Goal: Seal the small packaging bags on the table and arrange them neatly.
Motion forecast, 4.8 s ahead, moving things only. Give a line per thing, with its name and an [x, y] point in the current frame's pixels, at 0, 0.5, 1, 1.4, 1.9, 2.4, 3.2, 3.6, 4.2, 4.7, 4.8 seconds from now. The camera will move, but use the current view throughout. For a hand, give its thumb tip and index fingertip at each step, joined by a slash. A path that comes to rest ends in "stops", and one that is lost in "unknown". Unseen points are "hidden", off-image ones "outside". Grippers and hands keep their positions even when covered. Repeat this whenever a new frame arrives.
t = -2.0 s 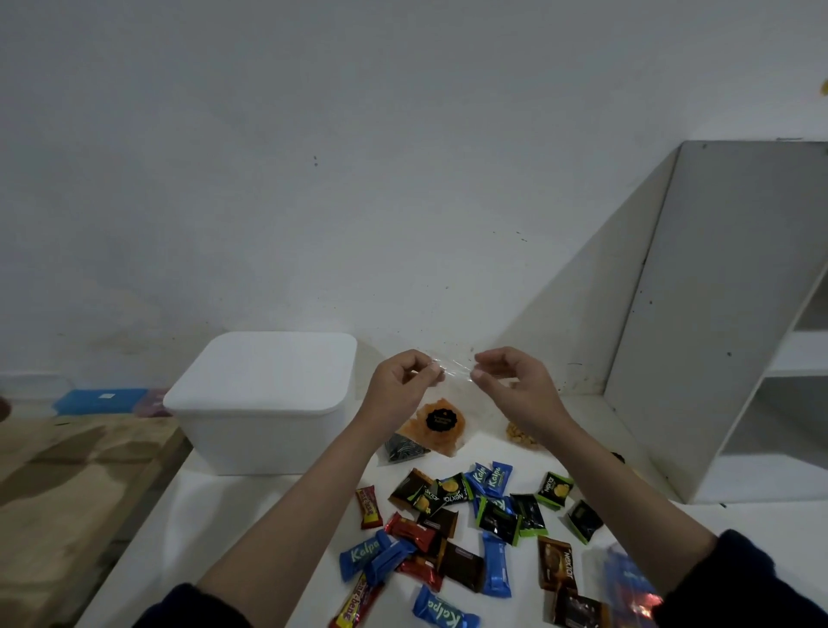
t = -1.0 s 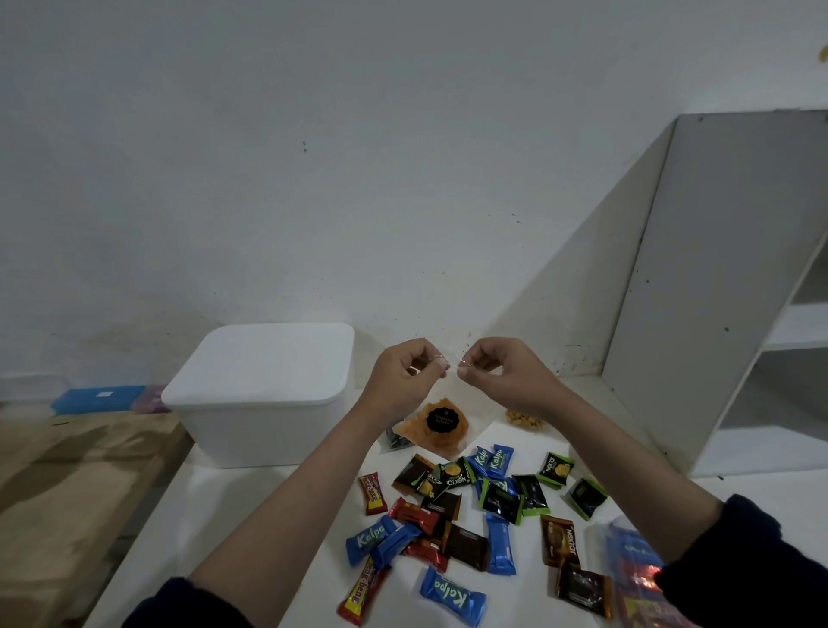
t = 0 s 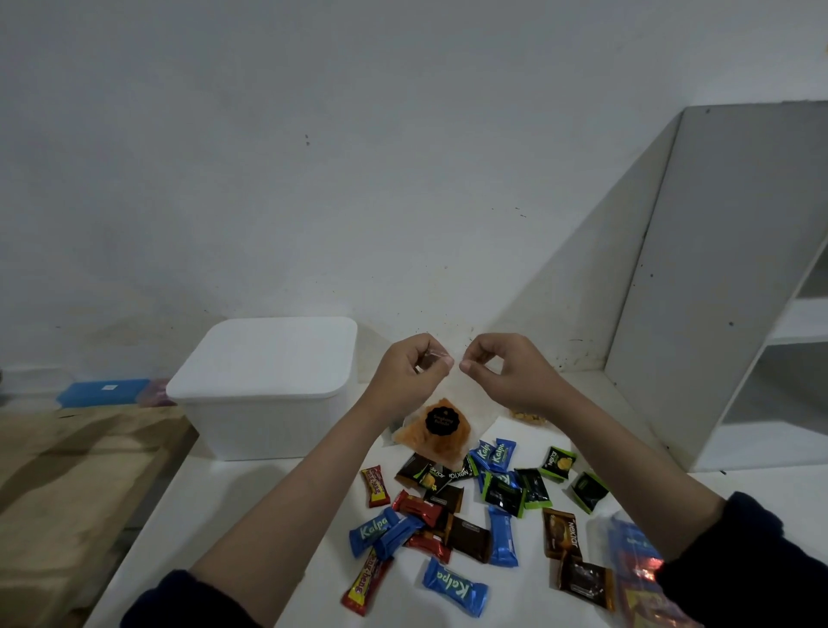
clear bag of orange snacks: [441, 421] [442, 421] [427, 420] [411, 412] [408, 409] [401, 410] [414, 422] [411, 431] [397, 433] [401, 441] [403, 434]
left hand: [449, 358]/[447, 365] [446, 357]/[446, 364] [428, 355]/[428, 361] [402, 351]/[407, 356] [390, 348]/[400, 350] [379, 350]/[394, 353] [413, 377]/[409, 380] [411, 383]/[409, 389] [401, 375]/[400, 380] [389, 376]/[398, 376] [389, 374]/[397, 376]
right hand: [462, 360]/[465, 368] [459, 359]/[463, 367] [448, 366]/[458, 374] [434, 363]/[444, 372] [440, 356]/[456, 363] [435, 365]/[445, 368] [424, 371]/[427, 374] [418, 373]/[425, 377] [416, 377]/[418, 385] [398, 377]/[413, 388] [402, 377]/[414, 388]

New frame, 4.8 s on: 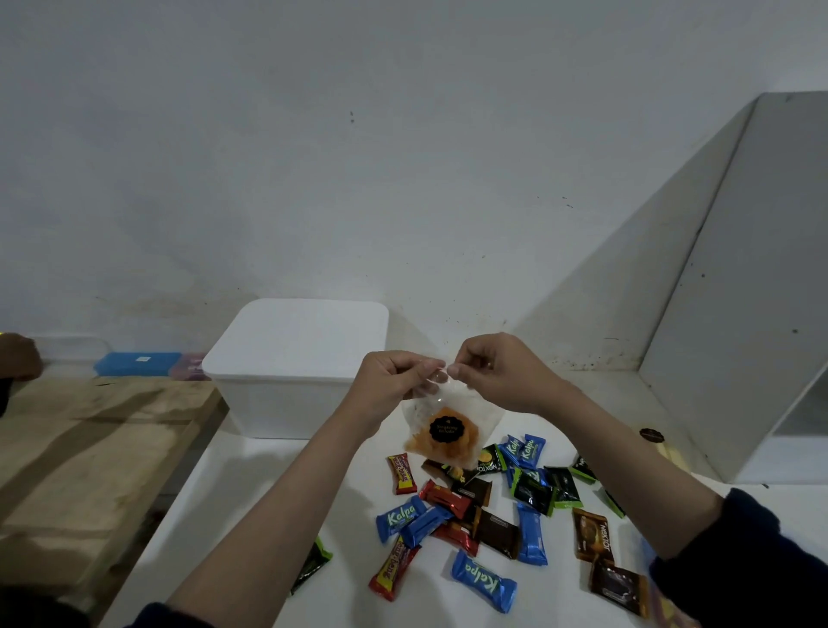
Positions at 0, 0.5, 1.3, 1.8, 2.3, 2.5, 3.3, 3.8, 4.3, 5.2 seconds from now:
clear bag of orange snacks: [448, 426] [440, 415] [437, 412] [441, 427] [473, 445] [465, 444] [468, 427] [483, 397] [492, 398] [497, 412]
clear bag of brown snacks: [576, 414] [576, 414] [576, 414] [576, 414] [576, 414] [576, 414] [576, 414] [576, 414] [576, 414] [562, 339]
left hand: [434, 364]/[442, 366] [421, 348]/[424, 357] [421, 347]/[422, 356] [437, 369]/[440, 373] [459, 380]/[459, 402] [469, 389]/[462, 406] [450, 390]/[455, 394] [462, 369]/[454, 366] [490, 390]/[472, 389] [553, 392]/[546, 386]
right hand: [448, 367]/[460, 380] [449, 360]/[465, 375] [464, 364]/[504, 382] [469, 389]/[471, 397] [467, 399]/[468, 409] [469, 407]/[466, 415] [466, 423]/[466, 392] [493, 399]/[502, 383] [507, 390]/[515, 387] [574, 391]/[592, 389]

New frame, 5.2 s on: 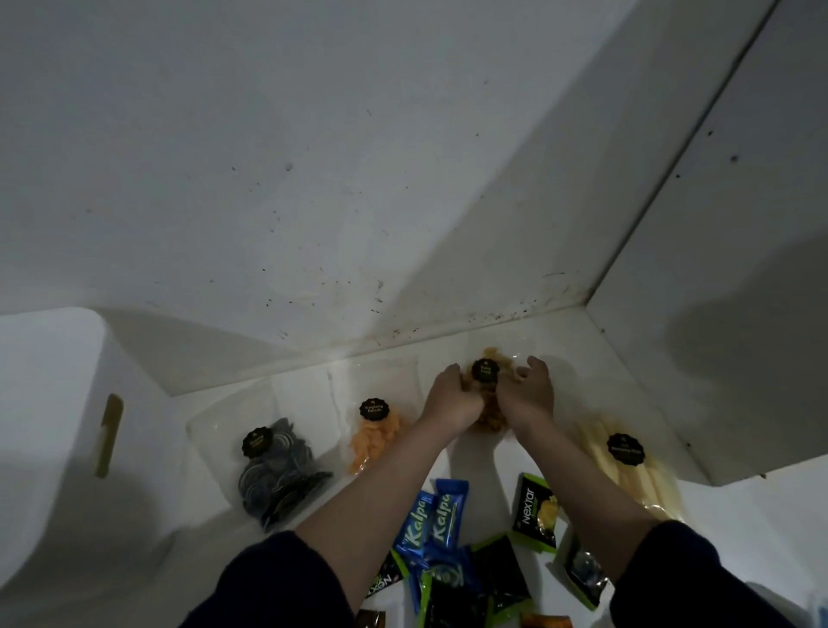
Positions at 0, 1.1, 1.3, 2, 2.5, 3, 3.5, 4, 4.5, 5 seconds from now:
clear bag of brown snacks: [489, 388] outside hidden hidden hidden hidden hidden hidden hidden hidden
left hand: [475, 389]/[463, 371] [120, 487]/[128, 547] [47, 572]/outside outside unknown
right hand: [506, 372]/[530, 357] [415, 468]/[413, 507] [336, 608]/[382, 501] outside outside unknown

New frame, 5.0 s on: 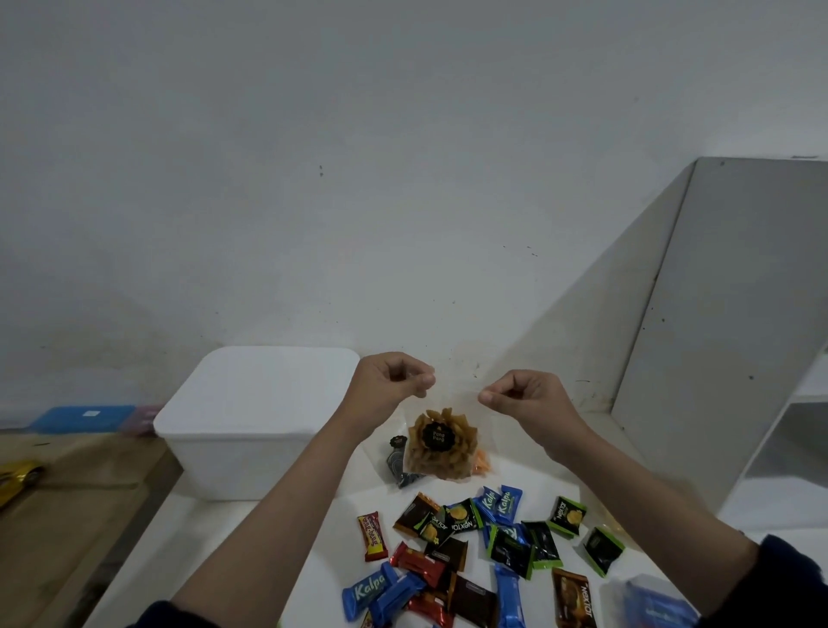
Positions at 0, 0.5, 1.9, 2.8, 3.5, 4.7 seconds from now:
clear bag of brown snacks: [441, 436] [428, 460] [455, 502] [466, 468] [538, 453] [534, 454]
clear bag of yellow stick snacks: [629, 500] [629, 500] [629, 500] [629, 500] [629, 500] [644, 479]
left hand: [430, 378]/[432, 373] [439, 398]/[442, 382] [441, 456]/[448, 464] [450, 429]/[460, 434] [523, 456]/[514, 443] [629, 471]/[610, 458]
right hand: [480, 399]/[488, 401] [459, 415]/[460, 415] [454, 466]/[447, 472] [503, 452]/[496, 442] [545, 449]/[551, 447] [657, 473]/[670, 465]

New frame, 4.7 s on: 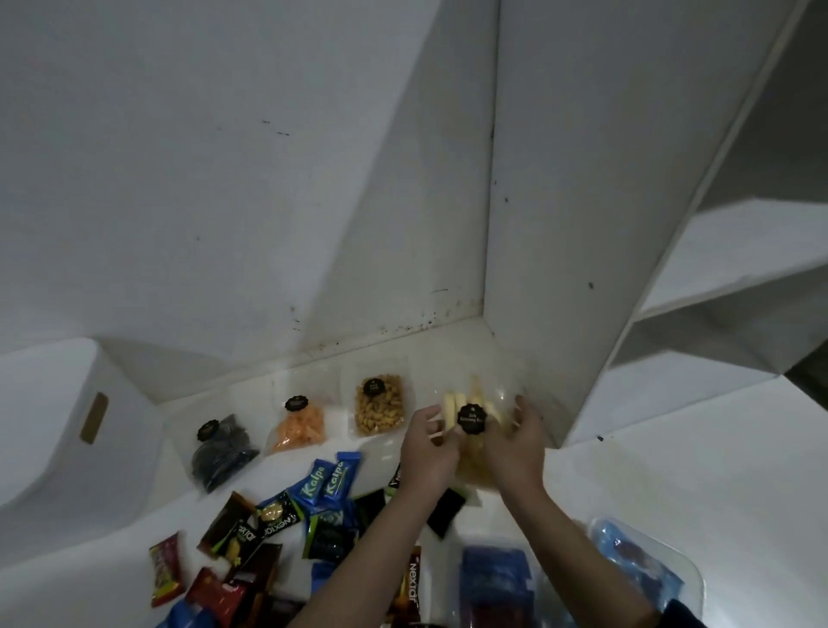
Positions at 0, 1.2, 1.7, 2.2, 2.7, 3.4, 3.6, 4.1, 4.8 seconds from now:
clear bag of yellow stick snacks: [474, 431] outside outside outside outside outside outside outside outside
left hand: [458, 423]/[442, 405] outside outside outside outside outside outside outside outside
right hand: [491, 417]/[513, 395] outside outside outside outside outside outside outside outside

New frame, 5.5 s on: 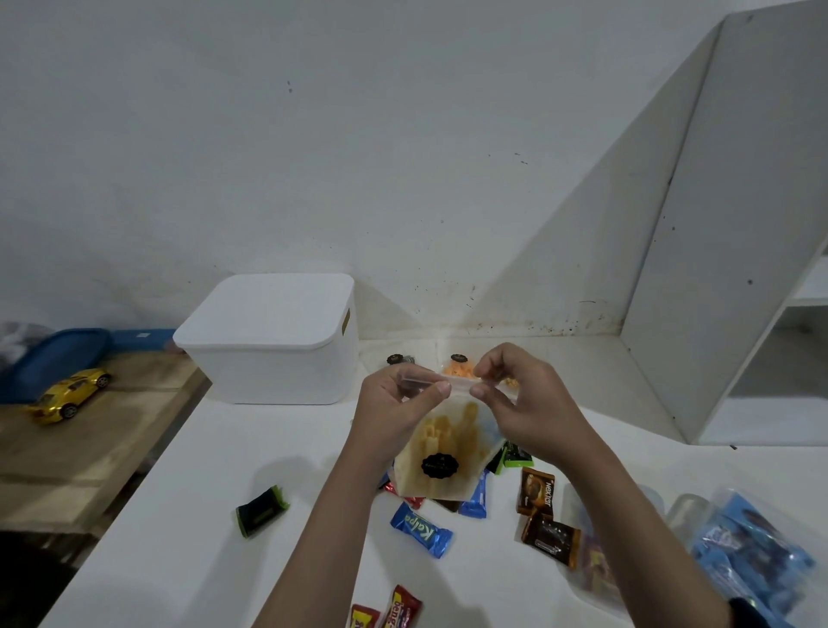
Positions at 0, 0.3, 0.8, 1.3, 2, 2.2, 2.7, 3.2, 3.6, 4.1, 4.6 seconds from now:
clear bag of yellow stick snacks: [444, 447] [434, 452] [432, 446] [430, 446] [408, 469] [408, 475] [427, 479] [460, 417] [469, 411] [464, 424] [546, 400]
left hand: [455, 383]/[448, 381] [441, 386]/[439, 381] [424, 380]/[422, 377] [414, 378]/[412, 374] [405, 400]/[406, 396] [410, 404]/[410, 400] [431, 397]/[402, 380] [441, 402]/[447, 420] [442, 408]/[448, 422] [431, 406]/[445, 416] [503, 363]/[516, 369]
right hand: [470, 386]/[476, 376] [460, 386]/[466, 372] [462, 379]/[483, 353] [477, 385]/[493, 354] [467, 418]/[466, 400] [470, 416]/[474, 400] [452, 422]/[459, 430] [441, 445]/[448, 440] [446, 428]/[446, 420] [457, 419]/[446, 419] [523, 417]/[562, 403]

